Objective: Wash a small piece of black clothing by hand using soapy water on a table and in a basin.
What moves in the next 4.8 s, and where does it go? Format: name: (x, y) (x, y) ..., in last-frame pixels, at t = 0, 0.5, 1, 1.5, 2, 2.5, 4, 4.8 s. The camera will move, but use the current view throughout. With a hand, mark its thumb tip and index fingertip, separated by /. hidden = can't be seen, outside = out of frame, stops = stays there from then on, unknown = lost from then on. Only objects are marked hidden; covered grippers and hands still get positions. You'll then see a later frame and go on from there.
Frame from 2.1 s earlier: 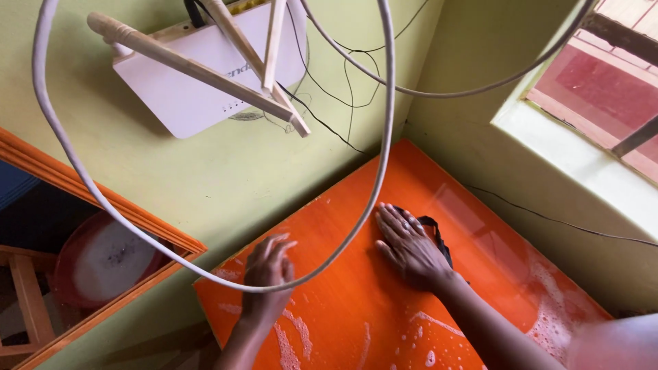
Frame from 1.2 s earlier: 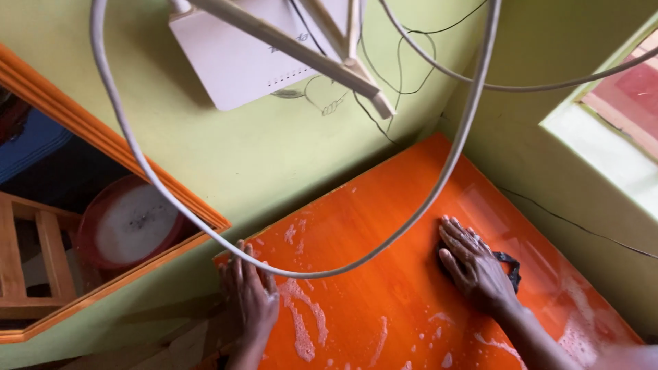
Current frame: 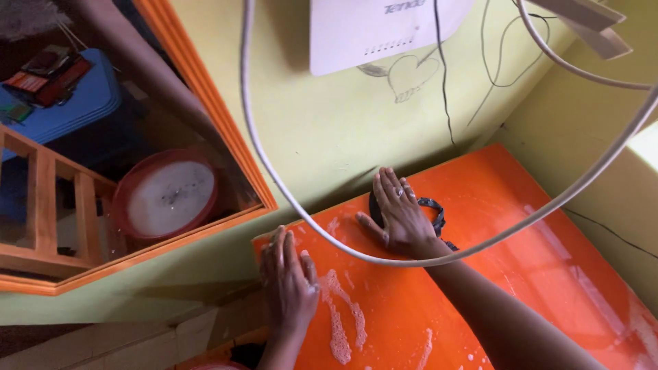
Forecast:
small black cloth garment: (411, 213) (348, 237) (305, 244) (293, 249) (301, 259) (293, 260) (370, 320) (423, 315)
left hand: (301, 252)/(285, 232) (260, 275)/(243, 264) (260, 284)/(248, 272) (252, 286)/(234, 275) (255, 291)/(226, 275) (283, 285)/(270, 263) (325, 362)/(328, 325) (370, 337)/(384, 332)
right hand: (358, 216)/(381, 172) (298, 259)/(308, 206) (270, 282)/(261, 225) (267, 291)/(238, 246) (276, 320)/(235, 291) (307, 303)/(292, 277) (420, 330)/(395, 314) (463, 324)/(456, 305)

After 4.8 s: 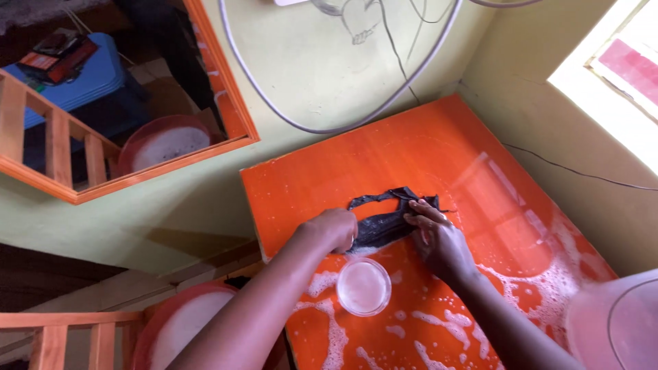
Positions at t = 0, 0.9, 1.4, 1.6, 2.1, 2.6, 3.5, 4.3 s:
small black cloth garment: (382, 227) (460, 212) (508, 219) (523, 226) (522, 248) (506, 274) (489, 282) (463, 278)
left hand: (338, 246)/(351, 245) (465, 249)/(456, 215) (502, 259)/(504, 230) (505, 256)/(510, 227) (499, 262)/(504, 239) (481, 283)/(484, 260) (475, 287)/(470, 252) (424, 257)/(433, 228)
right hand: (414, 232)/(409, 218) (468, 214)/(493, 186) (523, 218)/(556, 206) (529, 232)/(576, 229) (514, 253)/(565, 258) (501, 276)/(550, 277) (478, 311)/(484, 270) (414, 276)/(441, 250)

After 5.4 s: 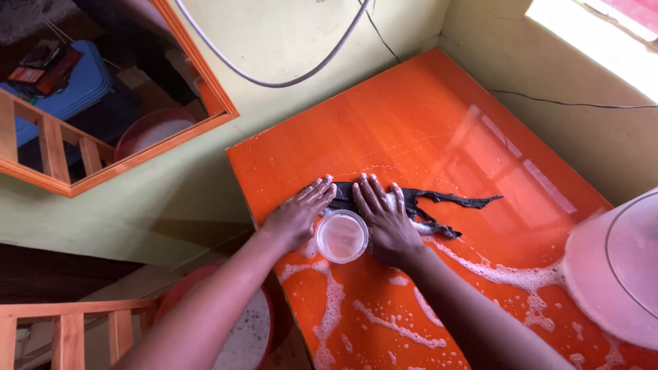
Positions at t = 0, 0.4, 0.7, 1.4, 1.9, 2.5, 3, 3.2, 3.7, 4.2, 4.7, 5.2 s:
small black cloth garment: (380, 200) (369, 208) (368, 209) (367, 214) (331, 231) (326, 251) (322, 255) (322, 245) (348, 226) (425, 233) (480, 265) (509, 299)
clear plastic cup: (341, 236) (341, 236) (341, 236) (350, 238) (328, 205) (299, 187) stops
left hand: (306, 218)/(333, 189) (310, 245)/(325, 202) (303, 230)/(326, 200) (337, 249)/(339, 215) (319, 251)/(317, 219) (330, 281)/(315, 247) (329, 280)/(314, 248) (330, 281)/(315, 250) (362, 272)/(341, 239) (442, 280)/(424, 241) (473, 306)/(471, 266) (493, 340)/(494, 296)
right hand: (359, 225)/(358, 182) (366, 242)/(356, 203) (338, 275)/(369, 208) (331, 258)/(352, 208) (304, 226)/(326, 169) (276, 206)/(295, 151) (265, 216)/(303, 147) (315, 218)/(357, 183) (352, 227)/(366, 190) (439, 234)/(461, 198) (489, 266)/(538, 245) (507, 301)/(568, 284)

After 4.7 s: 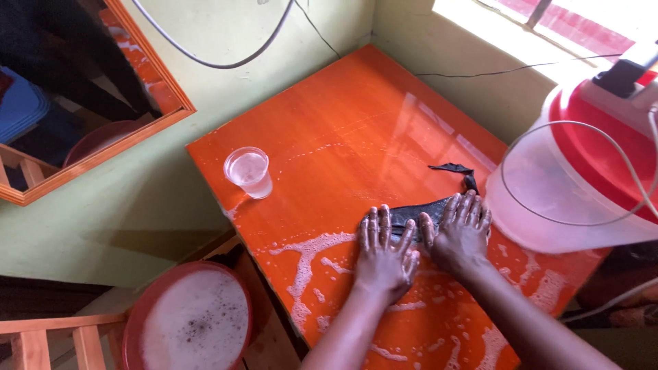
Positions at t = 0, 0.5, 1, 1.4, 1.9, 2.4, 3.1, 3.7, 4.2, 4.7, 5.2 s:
small black cloth garment: (416, 217) (441, 239) (456, 263) (453, 282) (431, 305) (417, 312) (340, 249) (307, 275) (359, 306) (409, 320) (425, 342)
left hand: (414, 251)/(409, 219) (430, 274)/(428, 239) (441, 294)/(442, 262) (435, 290)/(427, 268) (417, 300)/(418, 288) (311, 290)/(310, 258) (261, 291)/(243, 276) (268, 287)/(249, 263) (334, 330)/(331, 298) (365, 320)/(380, 293) (381, 339)/(399, 311)
right hand: (423, 217)/(460, 193) (440, 243)/(484, 221) (453, 262)/(508, 251) (441, 280)/(505, 294) (408, 322)/(440, 331) (402, 344)/(403, 296) (325, 263)/(325, 226) (299, 297)/(272, 272) outside/(331, 315) (420, 348)/(386, 317) outside/(405, 333)

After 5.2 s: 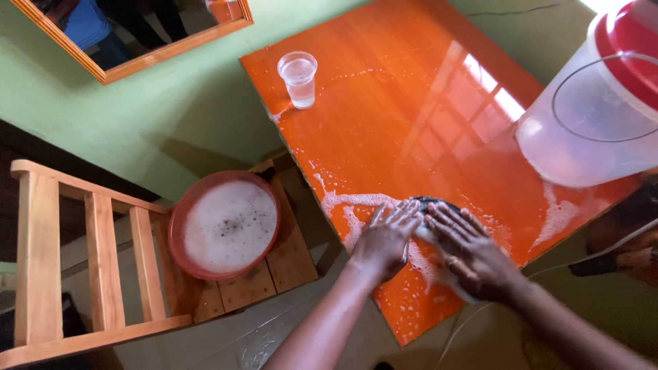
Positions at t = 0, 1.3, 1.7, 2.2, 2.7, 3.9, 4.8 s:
small black cloth garment: (442, 224) (393, 214) (382, 201) (345, 178) (255, 186) (247, 212) (254, 223)
left hand: (399, 233)/(419, 215) (323, 220)/(325, 206) (306, 222)/(324, 207) (296, 194)/(320, 184) (241, 174)/(257, 162) (230, 224)/(223, 217) (243, 239)/(244, 235)
right hand: (437, 258)/(424, 217) (357, 246)/(398, 211) (343, 231)/(388, 197) (314, 214)/(349, 172) (255, 197)/(245, 163) (260, 218)/(263, 198) (256, 227)/(252, 206)

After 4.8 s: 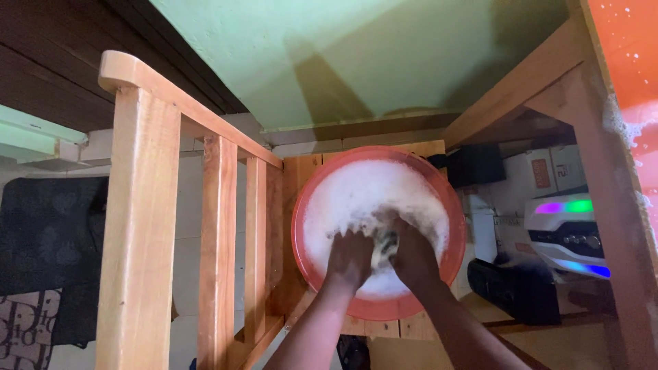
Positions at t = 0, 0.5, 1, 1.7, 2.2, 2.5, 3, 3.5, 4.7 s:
small black cloth garment: (382, 245) (379, 245) (380, 237) (392, 235) (390, 251) (391, 236) (415, 268) (419, 277) (462, 295)
left hand: (360, 261)/(361, 255) (367, 246)/(365, 242) (364, 260)/(358, 250) (381, 247)/(384, 228) (371, 236)/(399, 238) (400, 244)/(416, 242) (420, 291)/(435, 296) (398, 267)/(419, 263) (460, 295)/(489, 289)
right hand: (385, 253)/(388, 218) (393, 244)/(393, 220) (390, 241)/(394, 217) (396, 238)/(403, 231) (413, 281)/(405, 254) (422, 216)/(411, 231) (402, 223)/(401, 221) (440, 290)/(437, 263) (477, 281)/(465, 267)

